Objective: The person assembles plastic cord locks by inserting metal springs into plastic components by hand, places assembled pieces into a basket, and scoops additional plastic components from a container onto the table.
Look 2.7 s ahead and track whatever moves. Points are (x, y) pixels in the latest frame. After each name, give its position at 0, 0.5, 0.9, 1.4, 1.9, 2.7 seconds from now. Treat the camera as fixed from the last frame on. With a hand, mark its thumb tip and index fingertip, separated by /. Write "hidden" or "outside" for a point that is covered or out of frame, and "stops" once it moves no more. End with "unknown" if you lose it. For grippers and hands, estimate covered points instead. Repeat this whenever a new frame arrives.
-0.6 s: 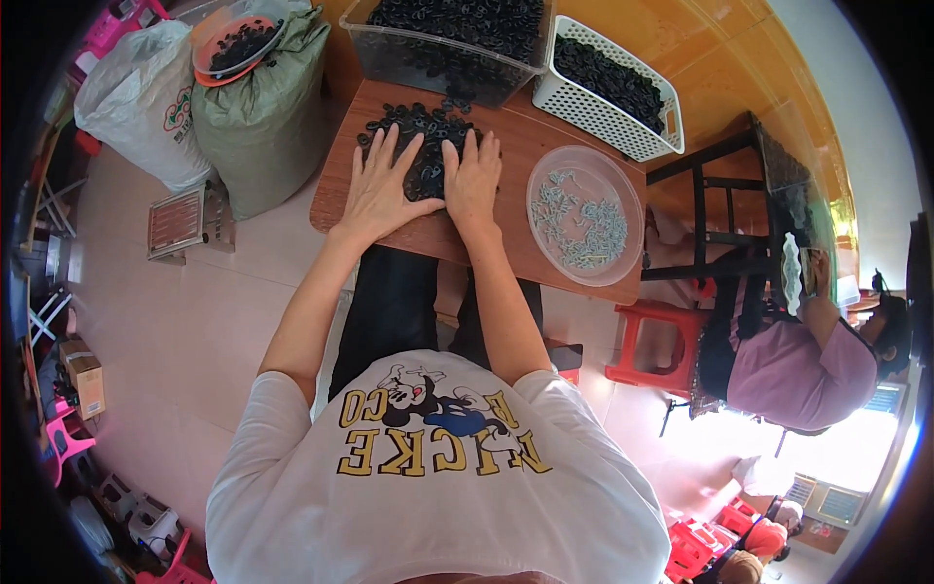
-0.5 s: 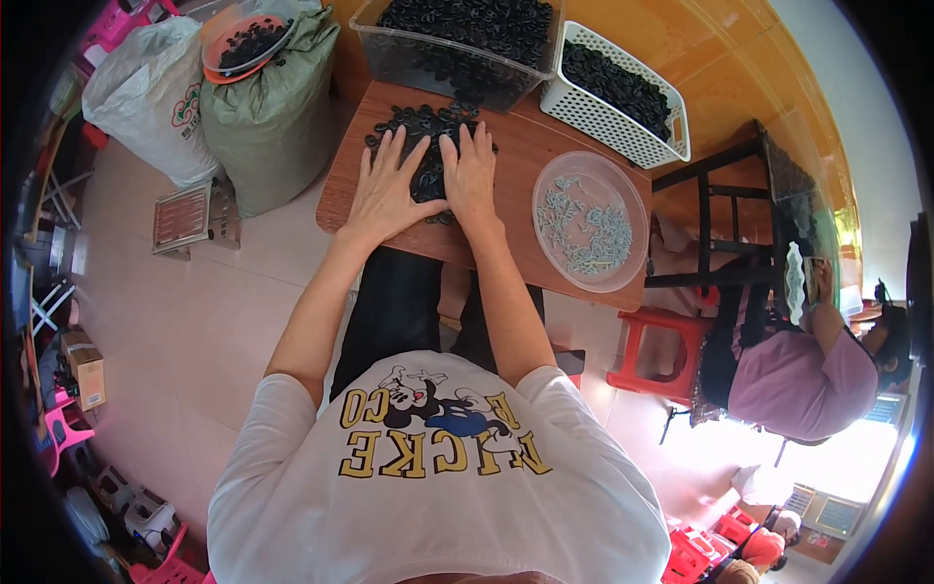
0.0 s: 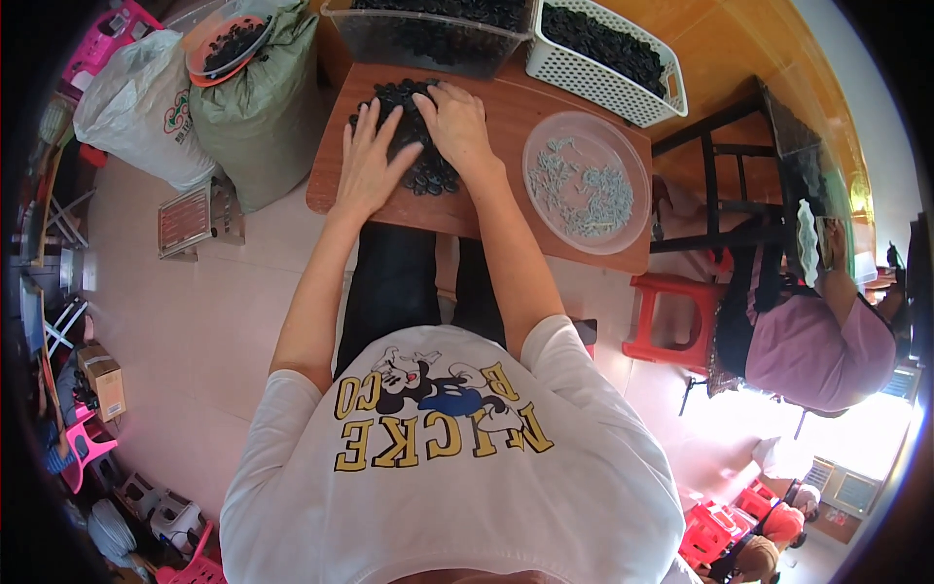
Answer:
small black plastic cord lock part: hidden hidden hidden (419, 180) (444, 265) (505, 289)
left hand: (419, 149)/(398, 108) (341, 125)/(349, 116) (338, 126)/(345, 118) (338, 125)/(350, 119) (349, 146)/(355, 138) (512, 179)/(510, 155)
right hand: (428, 97)/(438, 87) (610, 231)/(612, 215) (458, 215)/(456, 204) (423, 184)/(425, 176) (452, 271)/(450, 268) (508, 293)/(502, 279)

